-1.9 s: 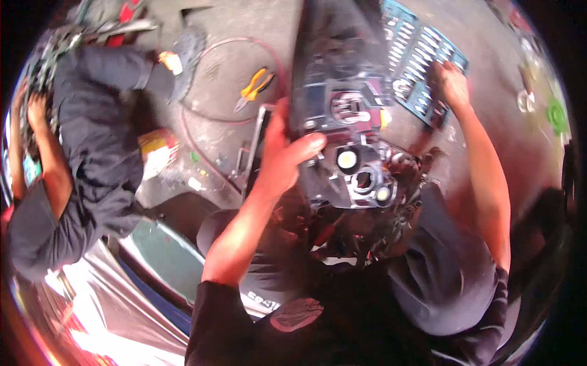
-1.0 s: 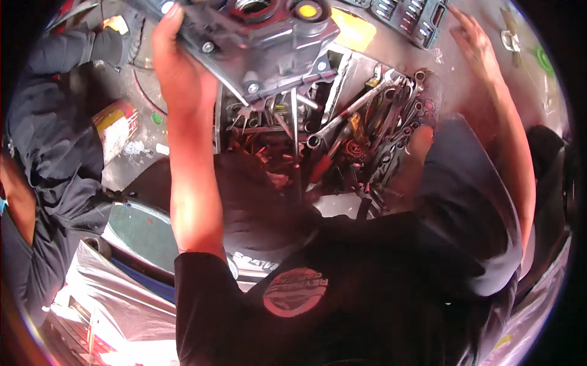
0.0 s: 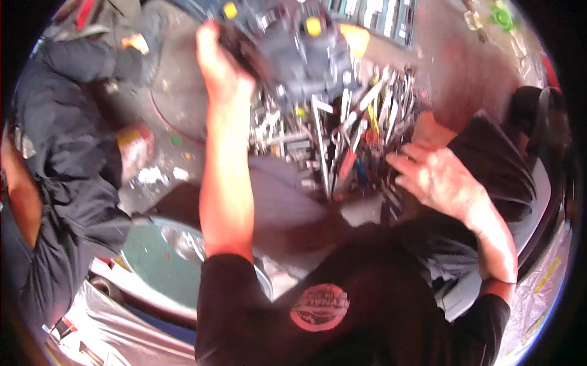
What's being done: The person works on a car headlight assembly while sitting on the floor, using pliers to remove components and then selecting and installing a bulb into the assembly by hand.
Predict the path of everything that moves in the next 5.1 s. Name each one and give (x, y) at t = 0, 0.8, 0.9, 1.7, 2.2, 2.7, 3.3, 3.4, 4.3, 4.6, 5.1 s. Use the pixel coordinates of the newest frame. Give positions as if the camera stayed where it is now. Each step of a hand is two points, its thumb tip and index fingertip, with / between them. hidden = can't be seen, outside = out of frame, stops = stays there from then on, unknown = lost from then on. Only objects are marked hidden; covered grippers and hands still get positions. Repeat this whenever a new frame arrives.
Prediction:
black car headlight assembly: (280, 41) (317, 41) (324, 43) (340, 26) (351, 21) (328, 26) (254, 21) (251, 18) (270, 7) (286, 7) (288, 12)
left hand: (209, 19)/(228, 17) (270, 50)/(308, 47) (279, 53)/(316, 51) (305, 37)/(340, 40) (333, 43)/(331, 22) (305, 43)/(298, 23) (214, 20)/(235, 1) (211, 21)/(232, 1) (250, 28)/(243, 2) (266, 33)/(259, 0) (271, 38)/(265, 8)
right hand: (406, 179)/(399, 162) (410, 168)/(417, 161) (411, 172)/(419, 165) (421, 144)/(423, 120) (420, 143)/(420, 119) (427, 137)/(422, 112) (456, 115)/(461, 103) (455, 113)/(458, 102) (395, 114)/(385, 90) (390, 108)/(377, 88) (378, 108)/(368, 94)

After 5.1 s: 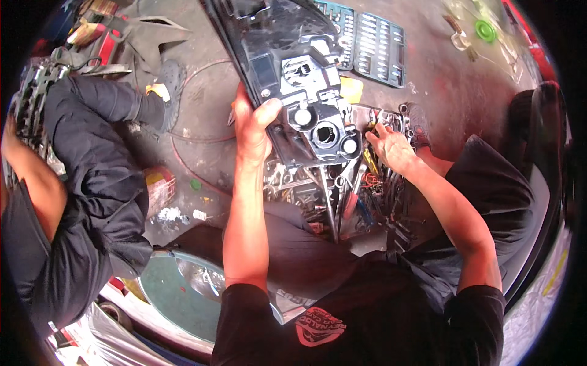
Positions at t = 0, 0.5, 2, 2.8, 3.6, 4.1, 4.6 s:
black car headlight assembly: (289, 73) (350, 84) (225, 84) (280, 96) (294, 103) (300, 105) (301, 102)
yellow-handled pliers: (246, 97) (246, 97) (287, 58) (381, 113) (399, 111) (421, 123) (426, 126)
left hand: (275, 100)/(270, 69) (332, 97)/(318, 76) (218, 116)/(201, 97) (275, 112)/(247, 75) (279, 107)/(259, 67) (288, 116)/(260, 74) (284, 117)/(262, 76)
right hand: (379, 149)/(370, 136) (383, 142)/(381, 124) (289, 54)/(293, 64) (401, 155)/(370, 131) (404, 142)/(382, 142) (407, 130)/(390, 135) (406, 122)/(394, 135)

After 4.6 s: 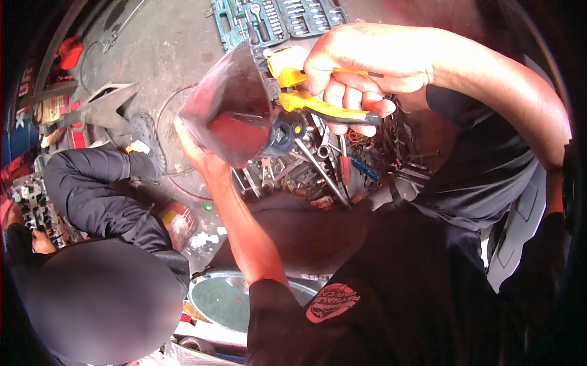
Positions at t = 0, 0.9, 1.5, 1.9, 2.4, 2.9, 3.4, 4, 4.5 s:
black car headlight assembly: (236, 108) (225, 106) (236, 118) (231, 122) (221, 138) (235, 139) (242, 129) (236, 126) (235, 128)
yellow-handled pliers: (305, 91) (297, 94) (302, 96) (300, 96) (303, 110) (309, 111) (314, 106) (309, 105) (306, 102)
left hand: (226, 131)/(192, 106) (225, 130)/(196, 103) (225, 130)/(196, 97) (224, 134)/(190, 107) (219, 133)/(192, 102) (229, 135)/(206, 100) (239, 130)/(213, 94) (225, 135)/(207, 106) unknown
right hand: (311, 85)/(315, 102) (333, 112)/(300, 85) (323, 98)/(308, 97) (322, 93)/(310, 88) (350, 126)/(308, 97) (357, 124)/(312, 109) (347, 120)/(312, 96) (335, 125)/(304, 94) (332, 107)/(329, 112)

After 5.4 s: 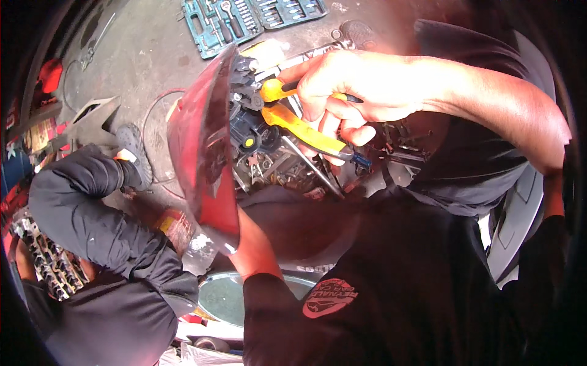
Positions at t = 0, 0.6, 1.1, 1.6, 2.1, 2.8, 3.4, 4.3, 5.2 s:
black car headlight assembly: (211, 137) (218, 116) (211, 102) (210, 92) (208, 92) (184, 116) hidden hidden hidden
yellow-handled pliers: (283, 104) (280, 86) (278, 89) (273, 85) (271, 75) (267, 104) (268, 103) (278, 101) (300, 103)
left hand: (212, 130)/(184, 99) (214, 127)/(187, 96) (214, 124)/(190, 92) (207, 111)/(204, 85) (201, 106)/(190, 86) (183, 126)/(155, 106) unknown
right hand: (313, 119)/(273, 110) (309, 117)/(277, 89) (310, 129)/(277, 89) (311, 110)/(282, 93) (310, 94)/(279, 75) (306, 115)/(288, 115) (303, 103)/(278, 104) (304, 98)/(271, 99) (310, 108)/(316, 114)

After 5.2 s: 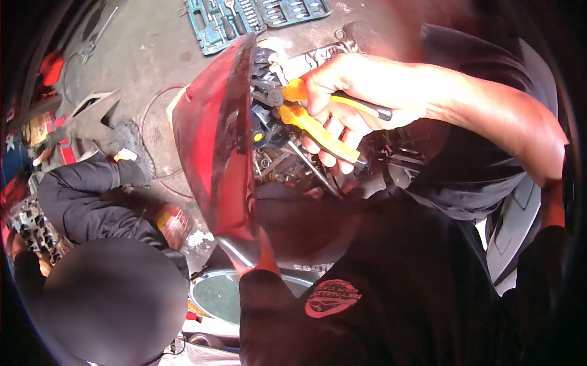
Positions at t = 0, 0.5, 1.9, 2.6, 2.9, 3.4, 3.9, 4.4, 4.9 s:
black car headlight assembly: hidden hidden (215, 98) (221, 86) (227, 84) (225, 83) (219, 82) (218, 80) (211, 82)
yellow-handled pliers: (301, 105) (301, 107) (292, 90) (300, 47) (298, 49) (300, 44) (293, 46) (310, 45) (311, 45)
right hand: (310, 111)/(316, 117) (311, 111)/(320, 120) (311, 110)/(317, 115) (336, 53)/(289, 31) (335, 45)/(282, 26) (336, 43)/(280, 19) (329, 39)/(272, 12) (331, 41)/(297, 18) (333, 39)/(301, 22)

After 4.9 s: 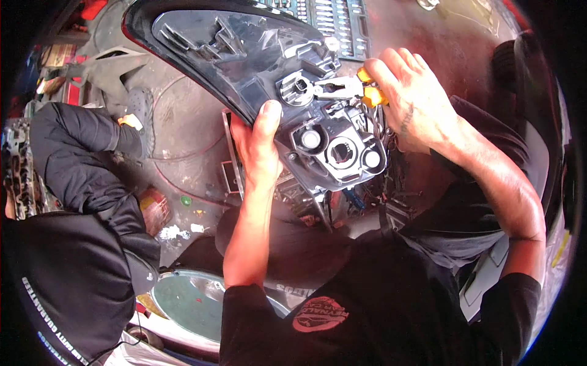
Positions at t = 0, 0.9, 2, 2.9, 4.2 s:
black car headlight assembly: (275, 82) (258, 86) (210, 111) (201, 103) (177, 134)
yellow-handled pliers: (369, 88) (364, 79) (180, 324) (341, 164) (344, 144)
left hand: (271, 102)/(264, 72) (233, 88)/(241, 75) (168, 104)/(186, 91) (175, 109)/(178, 98) (134, 139)/(148, 114)
right hand: (387, 90)/(370, 65) (382, 96)/(359, 69) (388, 119)/(380, 128) (342, 212)/(340, 172) (358, 149)/(348, 133)

